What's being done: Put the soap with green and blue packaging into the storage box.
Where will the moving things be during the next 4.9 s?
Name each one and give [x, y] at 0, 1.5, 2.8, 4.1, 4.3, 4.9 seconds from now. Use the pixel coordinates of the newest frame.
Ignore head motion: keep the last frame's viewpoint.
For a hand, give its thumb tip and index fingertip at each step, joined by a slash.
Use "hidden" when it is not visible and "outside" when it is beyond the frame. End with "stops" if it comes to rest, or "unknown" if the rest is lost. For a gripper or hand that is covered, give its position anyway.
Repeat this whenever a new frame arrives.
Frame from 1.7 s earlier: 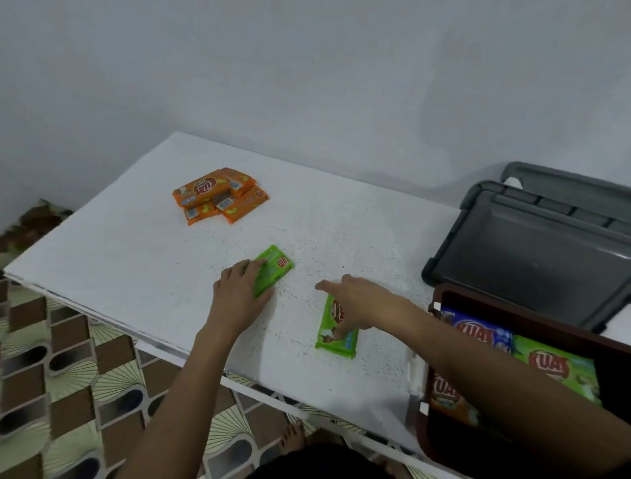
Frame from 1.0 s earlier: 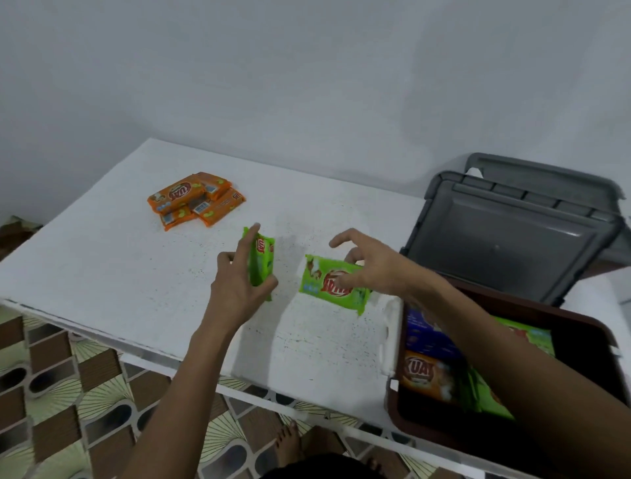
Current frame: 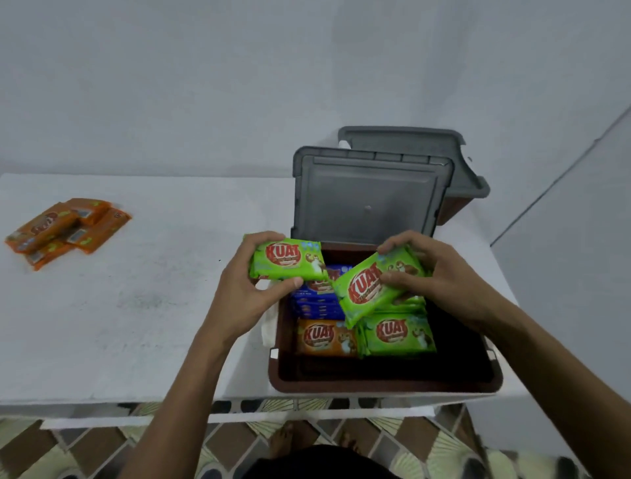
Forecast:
green soap packet: [287, 260] [321, 278] [401, 319] [403, 324] stops
green soap packet: [380, 281] [395, 329] hidden hidden hidden hidden
orange soap packet: [41, 227] [41, 227] [41, 227] [41, 227] [41, 227] [57, 223]
left hand: [299, 281]/[283, 240] [334, 298]/[319, 257] [322, 294]/[313, 266] [173, 249]/[174, 236] [93, 240]/[90, 229] [63, 232]/[41, 219]
right hand: [384, 276]/[383, 252] [417, 325]/[410, 309] [427, 318]/[416, 301] [239, 204]/[240, 195] [154, 197]/[157, 186] [80, 219]/[81, 202]

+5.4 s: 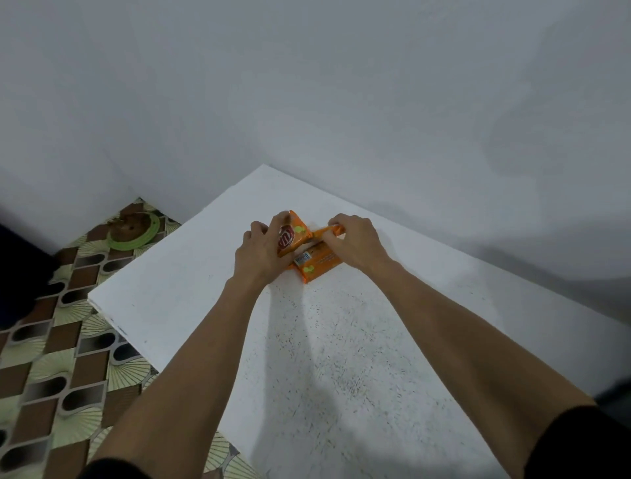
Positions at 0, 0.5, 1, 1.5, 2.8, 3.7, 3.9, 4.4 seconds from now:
orange soap packet: [290, 234] [337, 256] [501, 391] outside outside outside outside outside
orange soap packet: [326, 232] [416, 269] outside outside outside outside outside hidden
left hand: [306, 249]/[285, 214] [367, 265]/[326, 219] [558, 395]/[499, 346] outside outside outside outside outside
right hand: [327, 230]/[328, 227] [447, 247]/[440, 250] outside outside outside outside outside outside

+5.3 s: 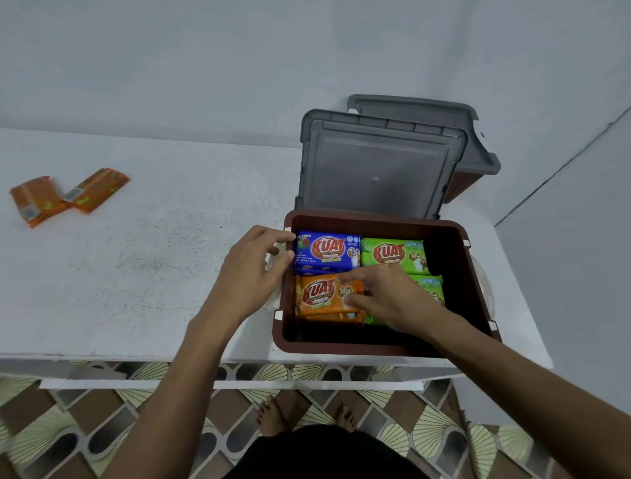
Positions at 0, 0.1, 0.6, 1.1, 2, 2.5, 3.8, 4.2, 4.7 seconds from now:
orange soap packet: [38, 200] [38, 200] [38, 200] [38, 200] [38, 200] [36, 198] [135, 195] [220, 186] [287, 227]
orange soap packet: [97, 190] [97, 190] [97, 190] [97, 190] [97, 190] [84, 188] [205, 182] [296, 198] [351, 268]
left hand: [292, 249]/[290, 232] [292, 249]/[291, 231] [292, 251]/[291, 232] [274, 252]/[275, 236] [56, 204]/[46, 194] [57, 209]/[46, 195] [154, 205]/[101, 163] [245, 199]/[195, 150] [308, 242]/[273, 199]
right hand: [345, 294]/[338, 270] [342, 299]/[337, 274] [338, 304]/[335, 276] [329, 280]/[325, 262] [94, 193]/[93, 180] [73, 209]/[73, 189] [220, 174]/[206, 173] [313, 200]/[297, 177] [361, 269]/[348, 247]

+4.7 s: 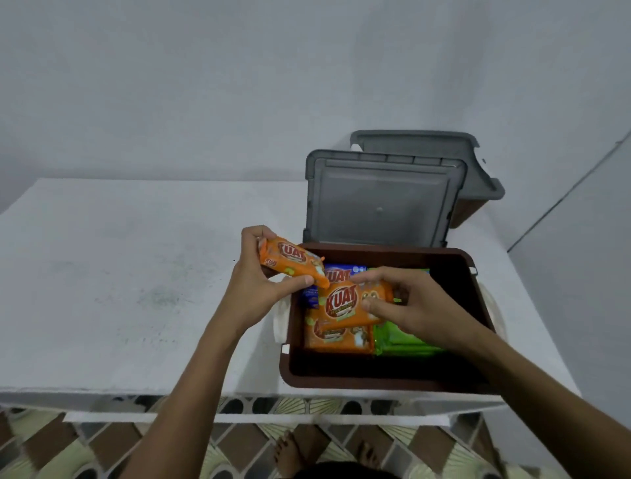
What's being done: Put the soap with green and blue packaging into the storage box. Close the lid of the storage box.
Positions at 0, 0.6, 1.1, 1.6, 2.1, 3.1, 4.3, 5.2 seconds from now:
orange soap packet: [293, 262] [300, 269] [301, 268] [317, 277] [343, 301] [337, 320] [332, 327] [332, 327]
orange soap packet: [352, 302] [341, 326] [335, 328] [329, 337] [329, 337] [329, 337] hidden hidden
left hand: [313, 276]/[278, 236] [316, 284]/[285, 247] [314, 284]/[283, 250] [327, 295]/[296, 256] [314, 287]/[307, 268] [303, 281]/[307, 265] [321, 211]/[299, 185] [277, 188]/[304, 192]
right hand: [365, 301]/[351, 280] [350, 322]/[344, 296] [345, 327]/[339, 306] [345, 280]/[341, 257] [370, 299]/[361, 278] [348, 315]/[343, 294] [443, 218]/[448, 221] [525, 196]/[483, 213]

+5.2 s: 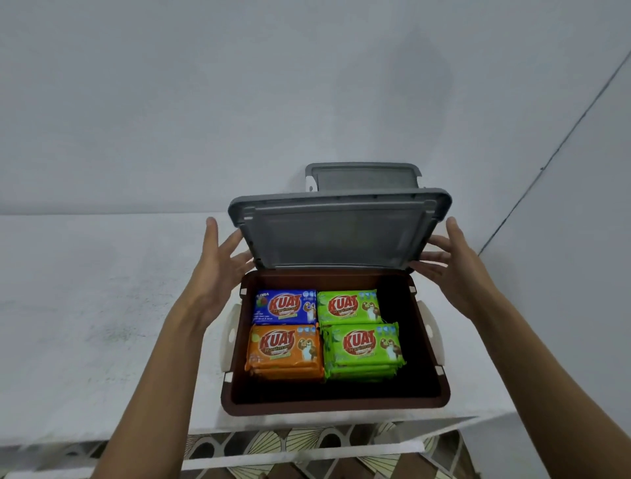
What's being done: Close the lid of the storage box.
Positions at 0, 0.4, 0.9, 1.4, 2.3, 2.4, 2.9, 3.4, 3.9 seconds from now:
gray plastic box lid: [338, 229] [330, 308] [333, 332] [334, 343] [334, 343] [336, 341] [365, 299] [394, 269] [391, 270]
brown plastic storage box: [334, 342] [334, 342] [334, 342] [334, 342] [351, 353] [353, 354] [362, 361] [387, 327] [386, 328]
left hand: [217, 221]/[250, 223] [233, 250]/[253, 234] [249, 316]/[263, 282] [246, 330]/[218, 308] [234, 329]/[243, 308] [235, 327]/[244, 306] [275, 286]/[278, 270] [314, 259]/[314, 247] [315, 260]/[316, 249]
right hand: [445, 220]/[415, 236] [414, 267]/[404, 265] [403, 307]/[404, 287] [405, 317]/[427, 296] [419, 314]/[418, 303] [417, 314]/[419, 300] [432, 277]/[435, 269] [449, 253]/[455, 249] [449, 259]/[459, 255]

